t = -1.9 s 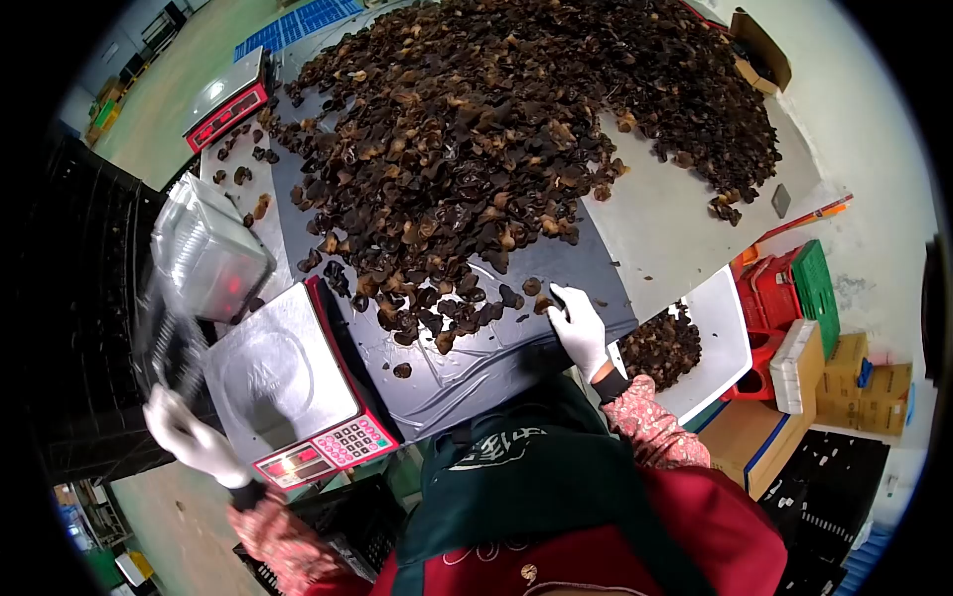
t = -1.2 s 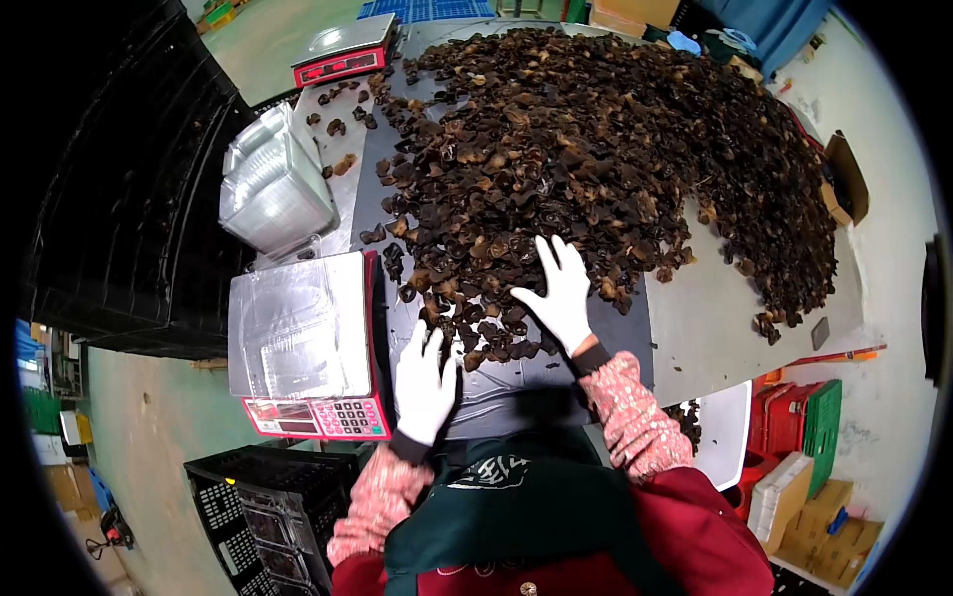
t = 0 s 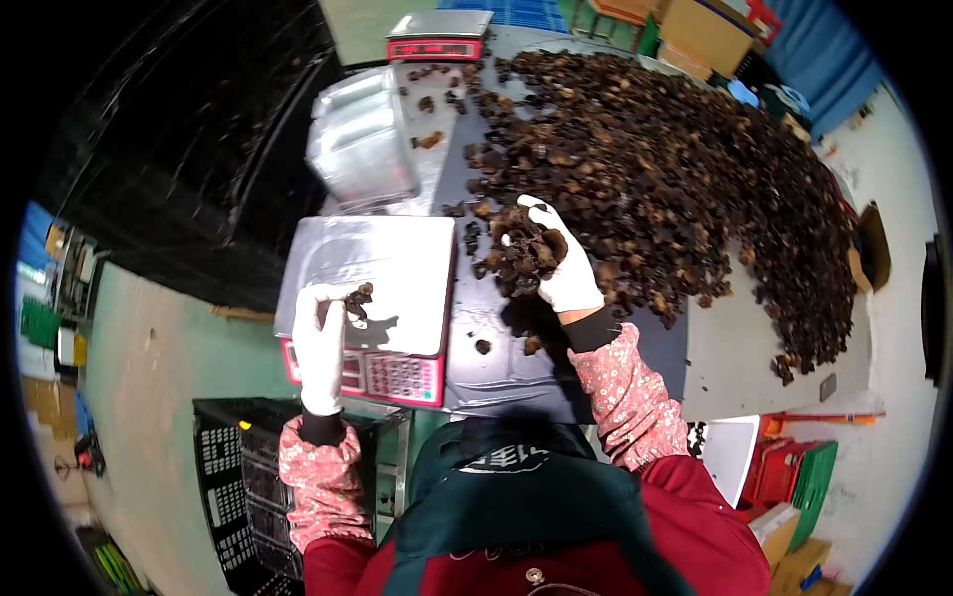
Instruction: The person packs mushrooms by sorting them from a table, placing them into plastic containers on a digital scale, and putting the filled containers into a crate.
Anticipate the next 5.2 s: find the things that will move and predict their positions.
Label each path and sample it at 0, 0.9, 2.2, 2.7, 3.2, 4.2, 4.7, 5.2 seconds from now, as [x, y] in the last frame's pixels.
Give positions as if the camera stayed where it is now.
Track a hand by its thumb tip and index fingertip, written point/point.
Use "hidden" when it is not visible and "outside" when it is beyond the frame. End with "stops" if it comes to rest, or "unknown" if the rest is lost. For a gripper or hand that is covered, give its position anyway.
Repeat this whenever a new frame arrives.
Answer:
clear plastic clamshell container: [365, 291] [355, 284] [366, 276] [366, 276] [367, 280] [368, 272] [372, 264] [367, 272]
handful of dark mushrooms: [524, 253] [350, 299] [371, 284] stops
left hand: [340, 300]/[344, 293] [334, 311]/[320, 281] [528, 340]/[547, 305] [524, 323]/[527, 315] [325, 286]/[320, 272] [361, 288]/[340, 259] [397, 305]/[374, 245] [563, 351]/[559, 327]
right hand: [540, 221]/[525, 205] [365, 315]/[362, 269] [563, 341]/[570, 287] [616, 282]/[616, 271] [376, 261]/[365, 246] [455, 219]/[449, 217] [628, 321]/[631, 307] [593, 354]/[592, 334]

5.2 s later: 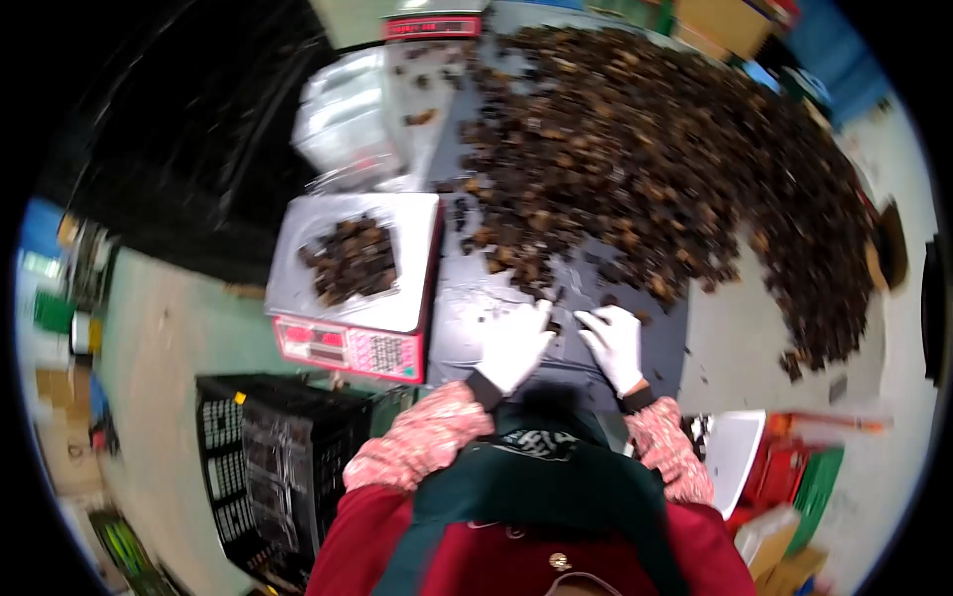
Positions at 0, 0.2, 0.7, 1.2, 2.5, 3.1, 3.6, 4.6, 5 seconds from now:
clear plastic clamshell container: [351, 250] [351, 250] [351, 250] [351, 250] [351, 250] [351, 250] [337, 264] [346, 280] [346, 280]
left hand: [547, 333]/[544, 308] [541, 333]/[542, 324] [518, 320]/[513, 294] [467, 358]/[469, 346] [358, 355]/[374, 341] [279, 282]/[271, 259] [268, 295]/[278, 270] [275, 384]/[283, 363] [376, 415]/[386, 404]
right hand: [582, 338]/[580, 316] [619, 308]/[627, 290] [586, 276]/[600, 255] [358, 218]/[377, 214] [609, 264]/[609, 254] [393, 186]/[414, 165] [380, 202]/[376, 215] [468, 299]/[457, 315] [504, 221]/[490, 231]

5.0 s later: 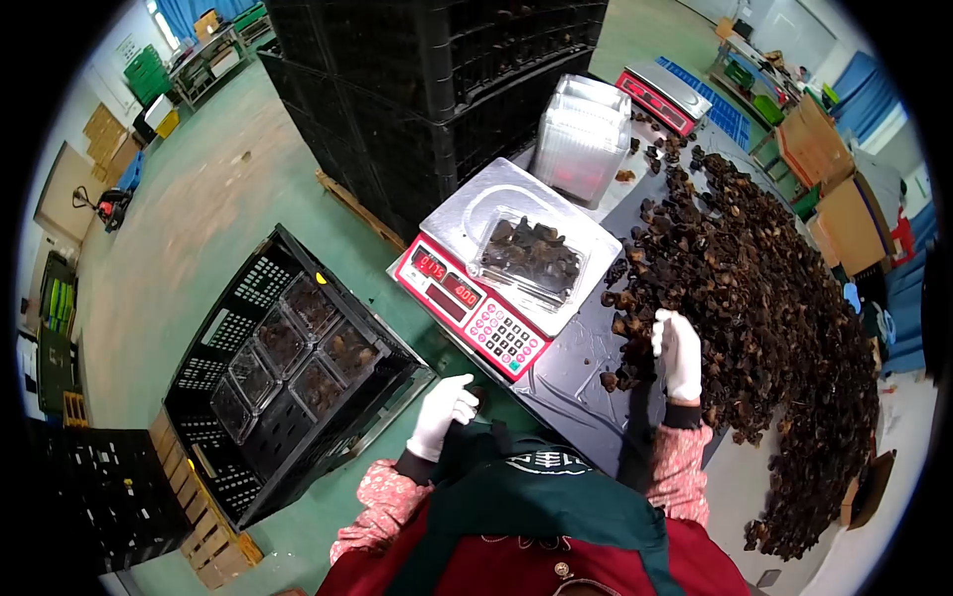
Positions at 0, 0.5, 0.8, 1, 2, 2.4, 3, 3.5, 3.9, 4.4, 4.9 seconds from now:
clear plastic clamshell container: [530, 258] [462, 285] [290, 363] [279, 433] hidden hidden hidden hidden hidden hidden hidden
clear plastic clamshell container: hidden hidden hidden hidden [596, 161] [597, 146] [559, 218] [567, 225] [567, 225] [567, 225] [538, 213]
handful of dark mushrooms: [530, 258] [470, 286] [295, 366] [281, 434] hidden hidden hidden hidden hidden hidden hidden
handful of dark mushrooms: hidden hidden hidden hidden hidden hidden hidden hidden [668, 321] [651, 279] [553, 222]
left hand: [466, 381]/[477, 377] [444, 297]/[434, 287] [248, 381]/[260, 374] [258, 431]/[263, 432] [586, 166]/[586, 163] [580, 129]/[577, 128] [513, 229]/[524, 224] [625, 334]/[639, 320] [636, 338]/[646, 328] [604, 270]/[611, 263] [521, 209]/[522, 200]
right hand: [676, 304]/[658, 304] [476, 269]/[487, 256] [419, 347]/[413, 332] [458, 331]/[446, 325] [594, 442]/[596, 443] [621, 437]/[622, 436] [682, 357]/[713, 354] [635, 362]/[663, 344] [650, 348]/[684, 320] [680, 363]/[687, 354] [647, 369]/[667, 351]

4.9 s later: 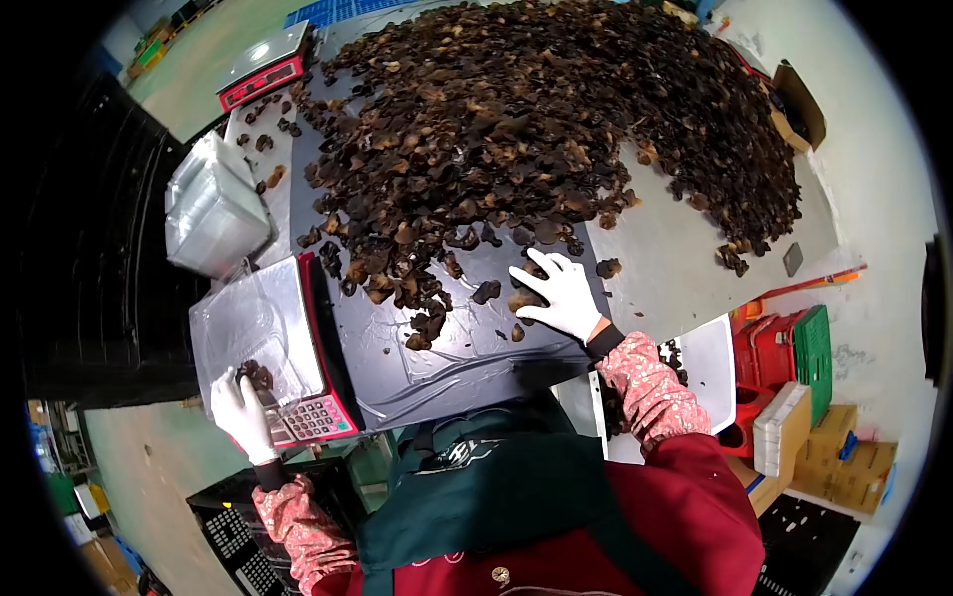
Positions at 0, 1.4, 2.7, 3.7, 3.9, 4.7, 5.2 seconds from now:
clear plastic clamshell container: [256, 358] [256, 361] [256, 361] [239, 357] stops
handful of dark mushrooms: [255, 375] [226, 377] stops
left hand: [242, 379]/[233, 372] [288, 389]/[228, 358] [300, 381]/[282, 364] [244, 397]/[202, 384] [258, 390]/[227, 369] [385, 293]/[382, 279] [397, 309]/[383, 292]
right hand: [524, 310]/[516, 271] [342, 287]/[330, 249] [466, 244]/[462, 236] [340, 354]/[337, 317] [466, 346]/[484, 285] [464, 242]/[469, 216] [455, 242]/[455, 231]

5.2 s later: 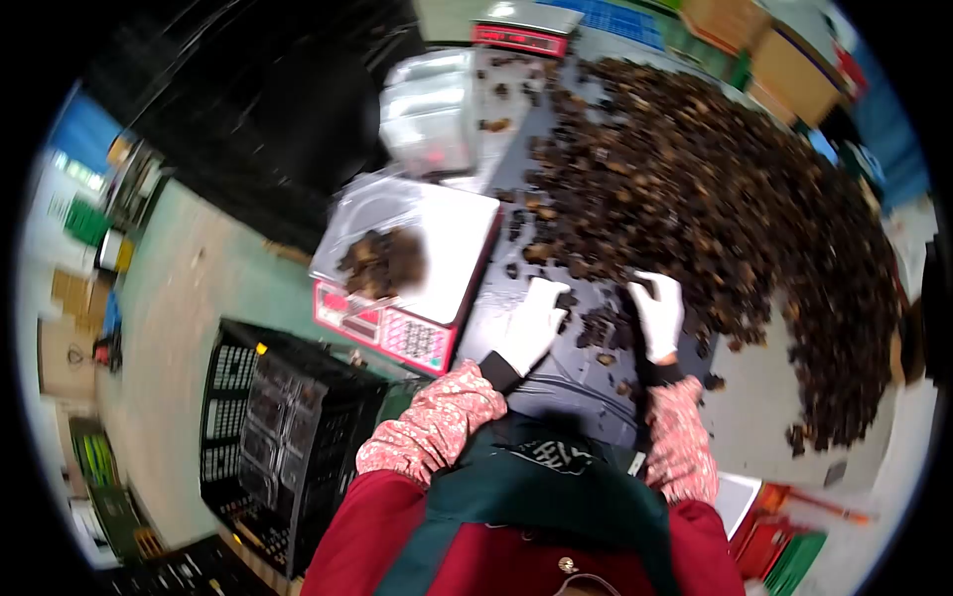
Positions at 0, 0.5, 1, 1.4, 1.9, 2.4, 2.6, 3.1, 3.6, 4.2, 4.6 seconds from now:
clear plastic clamshell container: [375, 256] [375, 257] [370, 253] [376, 255] [370, 257] [362, 264] [362, 264] [363, 266] [376, 268] [404, 274] [396, 274]
handful of dark mushrooms: [380, 264] [348, 270] [344, 264] [364, 262] [370, 265] [360, 273] [360, 273] [360, 273] [360, 273] [400, 268] [395, 271]
left hand: [565, 310]/[564, 289] [340, 287]/[326, 259] [371, 291]/[341, 239] [371, 292]/[345, 242] [373, 285]/[344, 234] [248, 341]/[251, 324] [249, 345]/[254, 328] [338, 315]/[335, 296] [322, 304]/[342, 289] [357, 307]/[356, 284] [303, 390]/[315, 375]
right hand: [637, 288]/[641, 279] [571, 274]/[575, 261] [370, 277]/[363, 242] [397, 246]/[397, 235] [559, 286]/[565, 265] [589, 338]/[597, 314] [584, 349]/[581, 332] [436, 211]/[451, 195] [419, 254]/[429, 244] [452, 284]/[450, 307] [580, 311]/[565, 321]

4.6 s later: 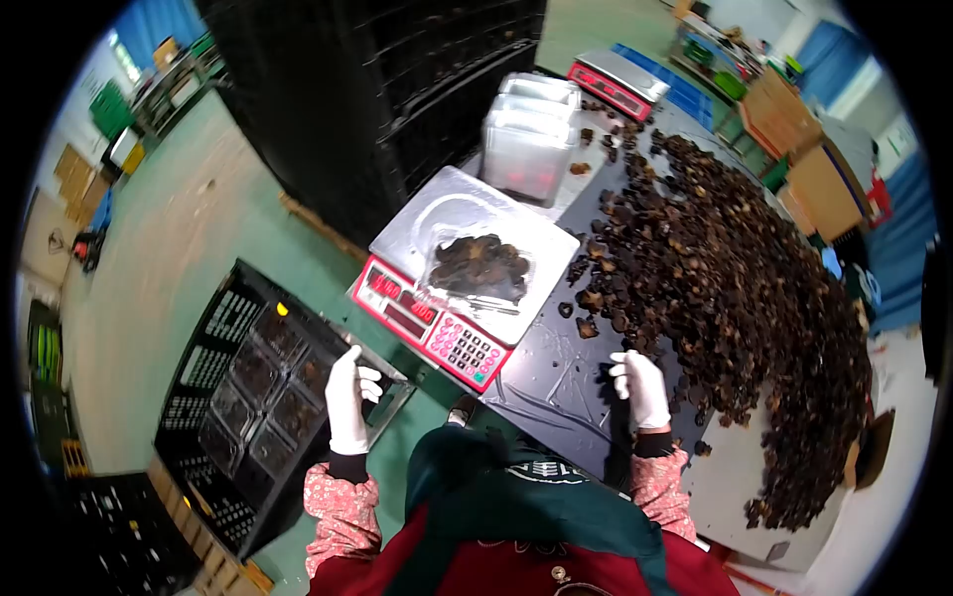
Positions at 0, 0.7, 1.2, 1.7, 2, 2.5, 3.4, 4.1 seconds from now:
clear plastic clamshell container: [479, 271] [347, 343] [256, 495] hidden hidden hidden hidden hidden
clear plastic clamshell container: hidden hidden hidden hidden hidden [540, 163] [495, 247] [497, 240]
handful of dark mushrooms: [479, 268] [349, 343] [257, 496] hidden hidden hidden hidden hidden
left hand: [346, 361]/[359, 349] [327, 367]/[328, 360] [242, 498]/[246, 500] [308, 301]/[316, 312] [499, 178]/[506, 171] [516, 158]/[516, 158] [466, 282]/[472, 267] [577, 304]/[581, 300]
right hand: [633, 353]/[616, 358] [394, 333]/[384, 311] [416, 328]/[408, 323] [547, 323]/[542, 318] [576, 396]/[580, 391] [605, 442]/[608, 443] [648, 371]/[660, 361] [625, 358]/[630, 352]

